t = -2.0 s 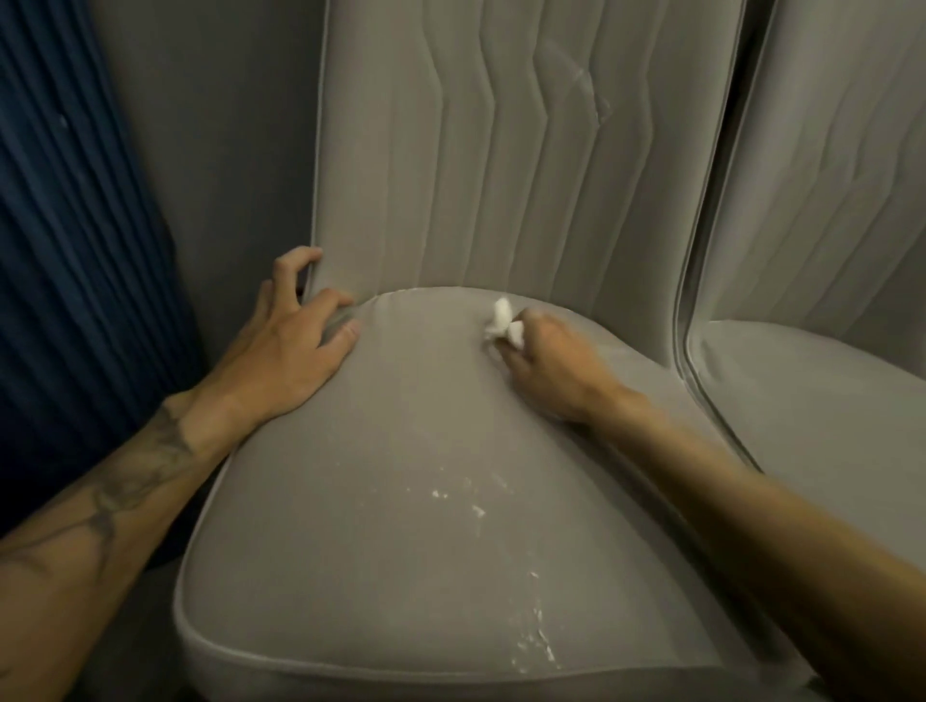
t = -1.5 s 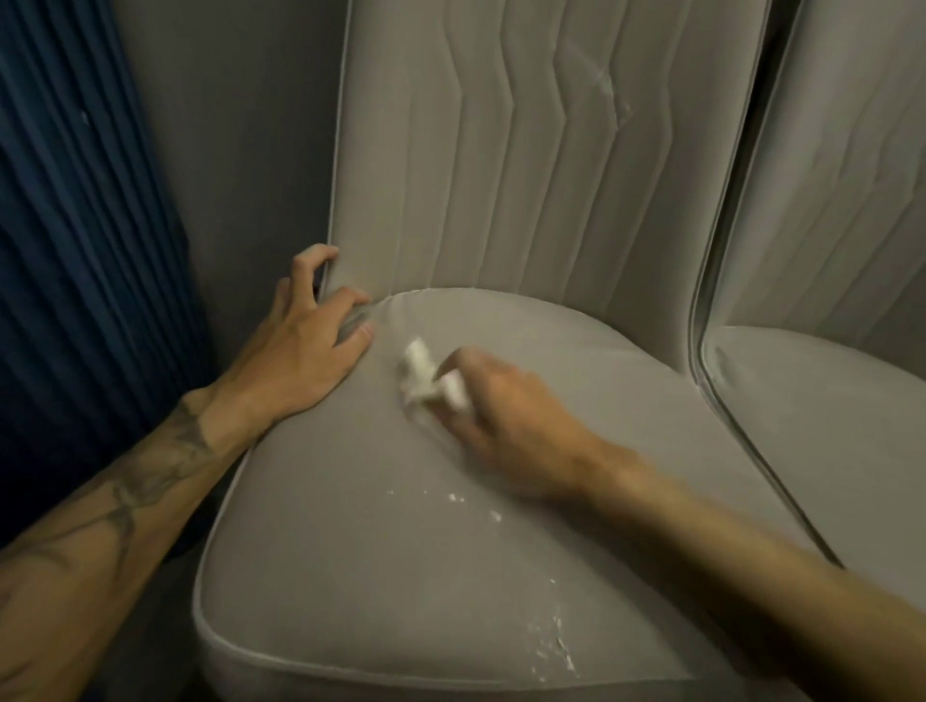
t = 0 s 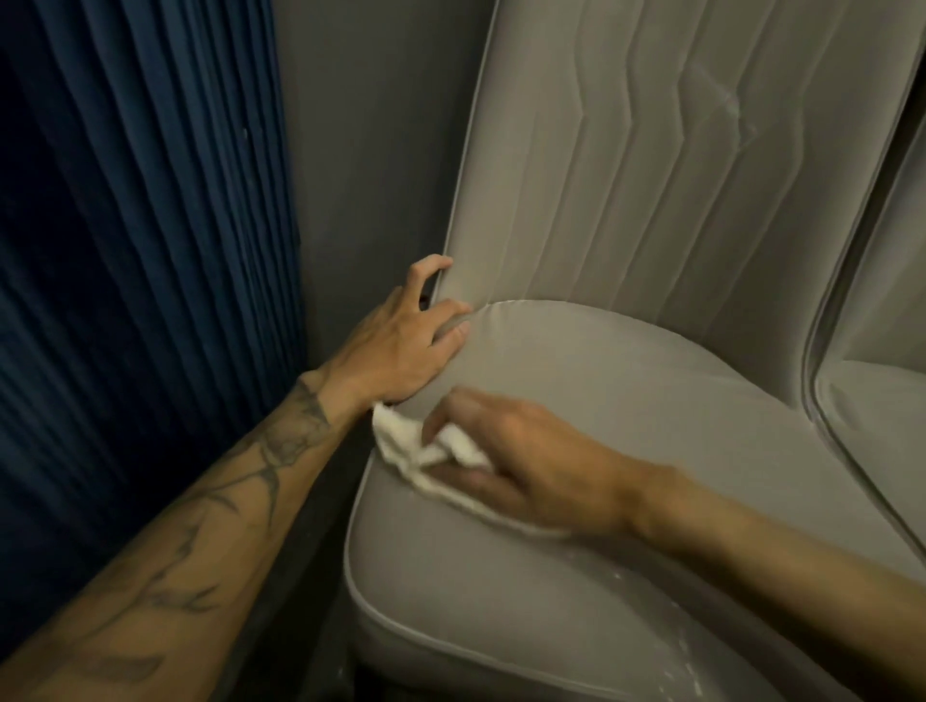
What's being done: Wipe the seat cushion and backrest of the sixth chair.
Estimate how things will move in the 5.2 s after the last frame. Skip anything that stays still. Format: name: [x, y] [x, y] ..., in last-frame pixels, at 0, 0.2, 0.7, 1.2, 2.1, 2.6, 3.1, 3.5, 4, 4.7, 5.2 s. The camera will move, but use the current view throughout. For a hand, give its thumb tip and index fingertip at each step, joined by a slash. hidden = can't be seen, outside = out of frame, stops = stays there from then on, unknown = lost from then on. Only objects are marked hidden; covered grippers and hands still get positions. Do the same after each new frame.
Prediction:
white cleaning cloth: [431, 454] [415, 416] [387, 565] [440, 574] [581, 678] [627, 638] [607, 615] [717, 536] [443, 331] [390, 370] [364, 458]
left hand: [468, 328]/[470, 313] [465, 325]/[470, 317] [466, 328]/[470, 318] [469, 327]/[468, 320] [470, 325]/[467, 321] [472, 327]/[466, 324] [471, 328]/[462, 326] [482, 276]/[473, 249] [478, 237]/[489, 202] [461, 296]/[481, 254] [452, 299]/[479, 261]
right hand: [427, 460]/[430, 440] [408, 428]/[421, 410] [394, 568]/[390, 530] [431, 563]/[433, 520] [563, 664]/[572, 622] [621, 630]/[635, 595] [606, 609]/[624, 579] [706, 532]/[730, 532] [441, 322]/[466, 321] [384, 354]/[411, 370] [337, 470]/[383, 456]

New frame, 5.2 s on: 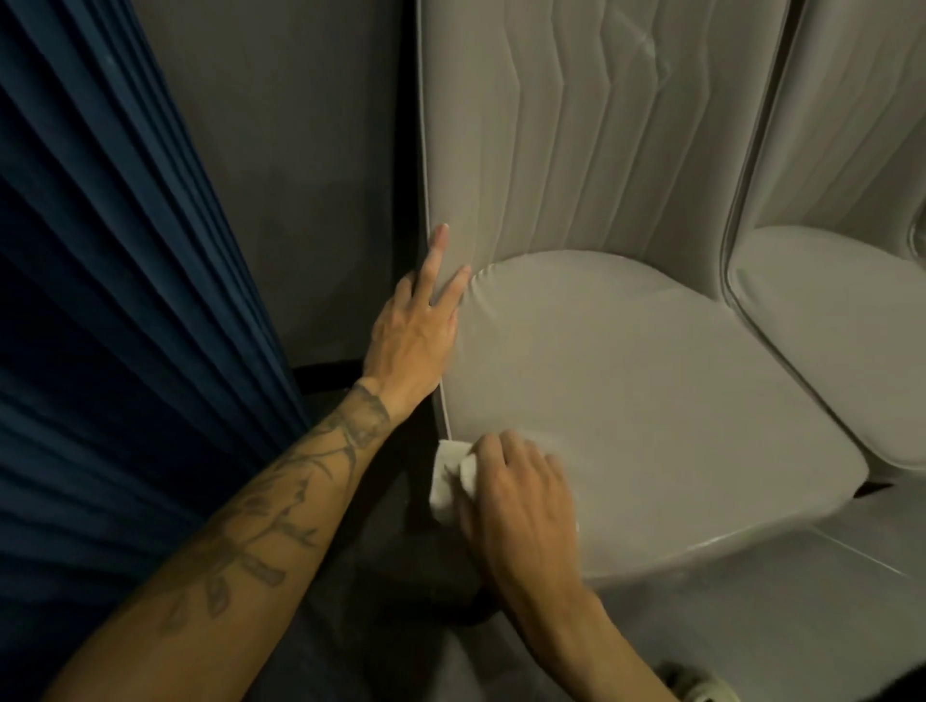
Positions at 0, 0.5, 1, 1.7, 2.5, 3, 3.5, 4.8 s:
white cleaning cloth: [459, 481] [498, 540] [589, 548] [651, 517] [799, 472] [805, 471] [812, 471] [776, 372]
left hand: [452, 306]/[465, 264] [447, 317]/[464, 268] [452, 314]/[467, 277] [461, 315]/[475, 277] [434, 333]/[438, 275] unknown
right hand: [444, 498]/[471, 472] [498, 559]/[520, 542] [583, 538]/[609, 543] [641, 496]/[665, 528] [789, 455]/[801, 490] unknown

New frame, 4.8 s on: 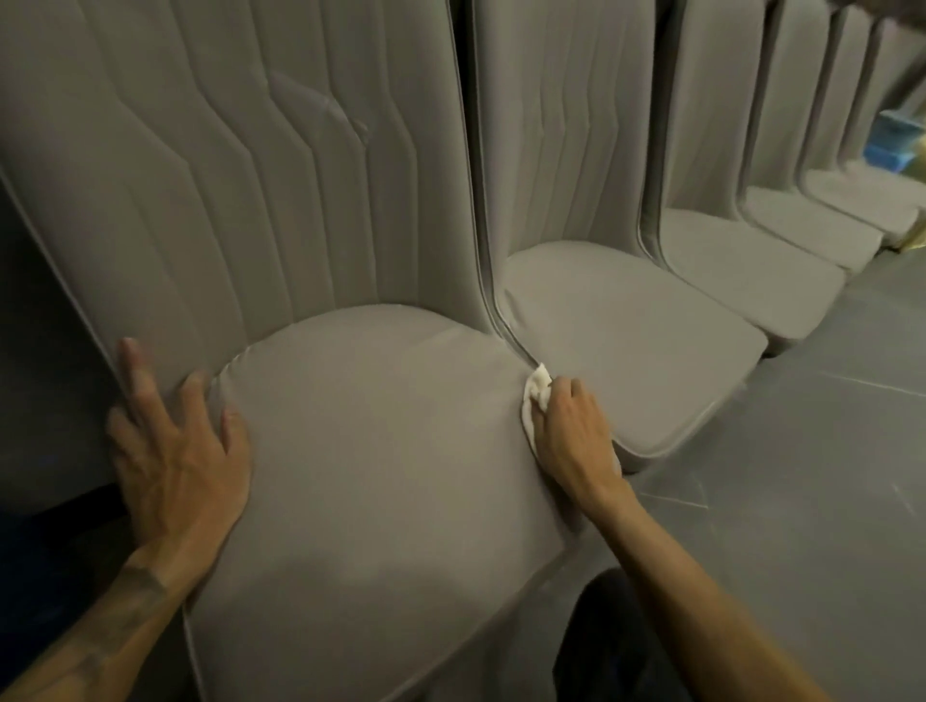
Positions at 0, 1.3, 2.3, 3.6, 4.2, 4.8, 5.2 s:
white cleaning cloth: [538, 398] [371, 308] [254, 344] [226, 403] [112, 565] outside outside
left hand: [232, 416]/[202, 388] [239, 405]/[209, 372] [202, 440]/[168, 373] [144, 324]/[131, 297] [135, 293]/[120, 266] [75, 83]/outside [80, 91]/[23, 8]
right hand: [538, 399]/[556, 412] [373, 305]/[382, 305] [251, 335]/[266, 335] [210, 402]/[214, 384] [143, 617]/[150, 586] outside outside

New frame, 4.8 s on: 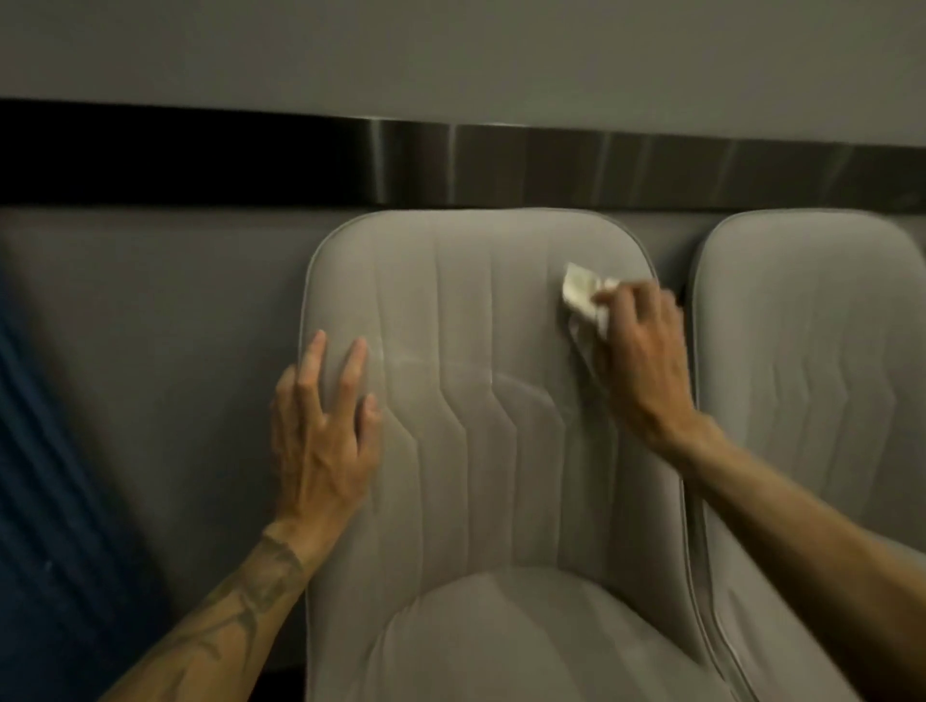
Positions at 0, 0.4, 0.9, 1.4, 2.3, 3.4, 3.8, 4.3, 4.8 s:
white cleaning cloth: [590, 298] [578, 310] [578, 350] [577, 370] [569, 500] [548, 352] [543, 311] [541, 297] [545, 280]
right hand: [585, 321]/[608, 304] [570, 322]/[585, 307] [579, 356]/[594, 341] [576, 379]/[591, 362] [591, 507]/[577, 482] [544, 353]/[567, 339] [534, 309]/[561, 309] [536, 276]/[557, 297] [542, 262]/[561, 280]

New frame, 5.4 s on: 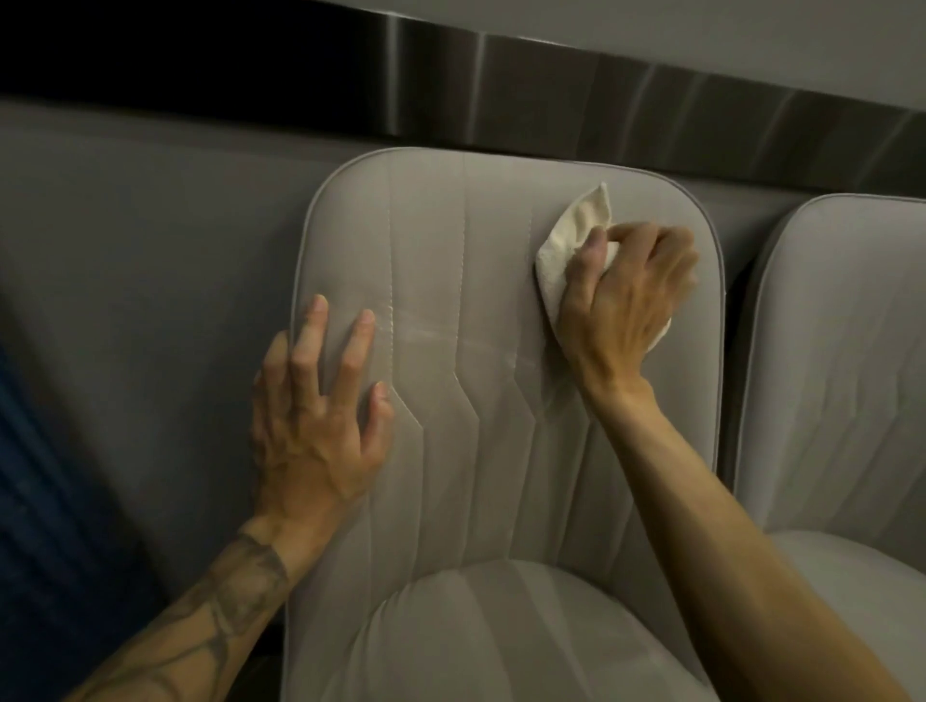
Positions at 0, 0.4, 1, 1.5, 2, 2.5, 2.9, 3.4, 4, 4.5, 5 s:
white cleaning cloth: [579, 253] [587, 252] [554, 294] [557, 226] [524, 312] [508, 383] [490, 474] [487, 435] [485, 182] [484, 173] [471, 355]
right hand: [601, 231]/[619, 241] [558, 307]/[566, 264] [547, 285]/[562, 310] [553, 220]/[569, 233] [514, 325]/[531, 343] [496, 397]/[511, 407] [472, 475]/[490, 483] [477, 445]/[492, 442] [474, 192]/[499, 202] [471, 191]/[493, 195] [459, 366]/[473, 379]

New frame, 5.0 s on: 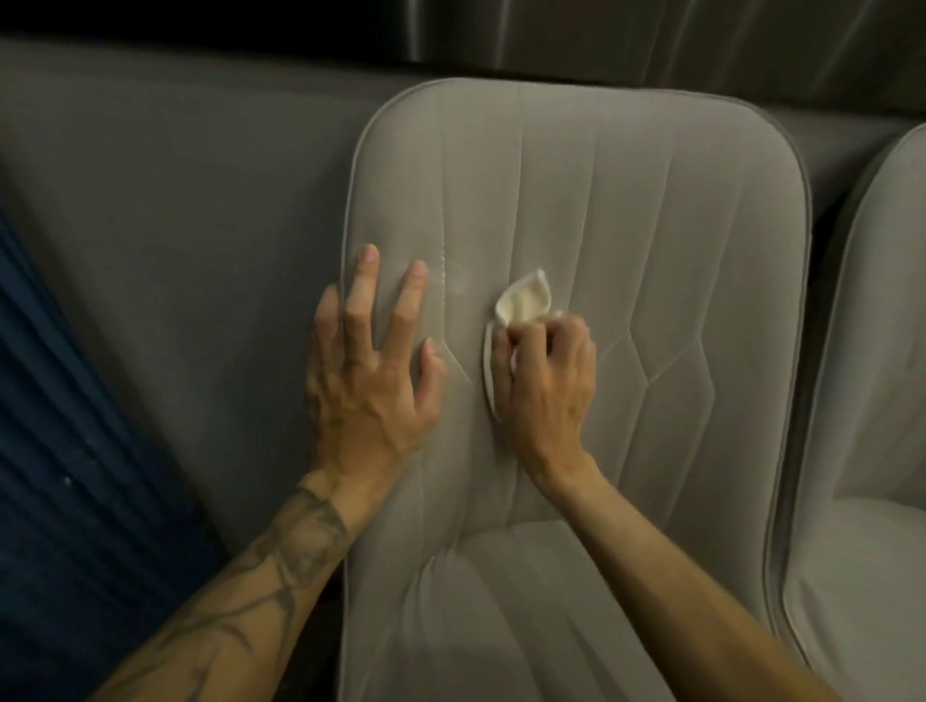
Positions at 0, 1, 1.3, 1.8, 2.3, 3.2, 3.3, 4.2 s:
white cleaning cloth: [521, 311] [475, 237] [481, 76] [421, 59] [445, 288] [438, 361] [434, 210] [329, 500]
left hand: [423, 341]/[407, 268] [412, 337]/[401, 266] [382, 321]/[362, 256] [363, 314]/[360, 248] [363, 314]/[358, 253] [367, 323]/[364, 261] [352, 327]/[349, 267] [334, 611]/[343, 538]
right hand: [509, 323]/[522, 337] [464, 250]/[482, 269] [462, 101]/[492, 109] [419, 65]/[458, 72] [437, 299]/[458, 316] [424, 374]/[447, 378] [417, 223]/[445, 233] [333, 529]/[333, 506]

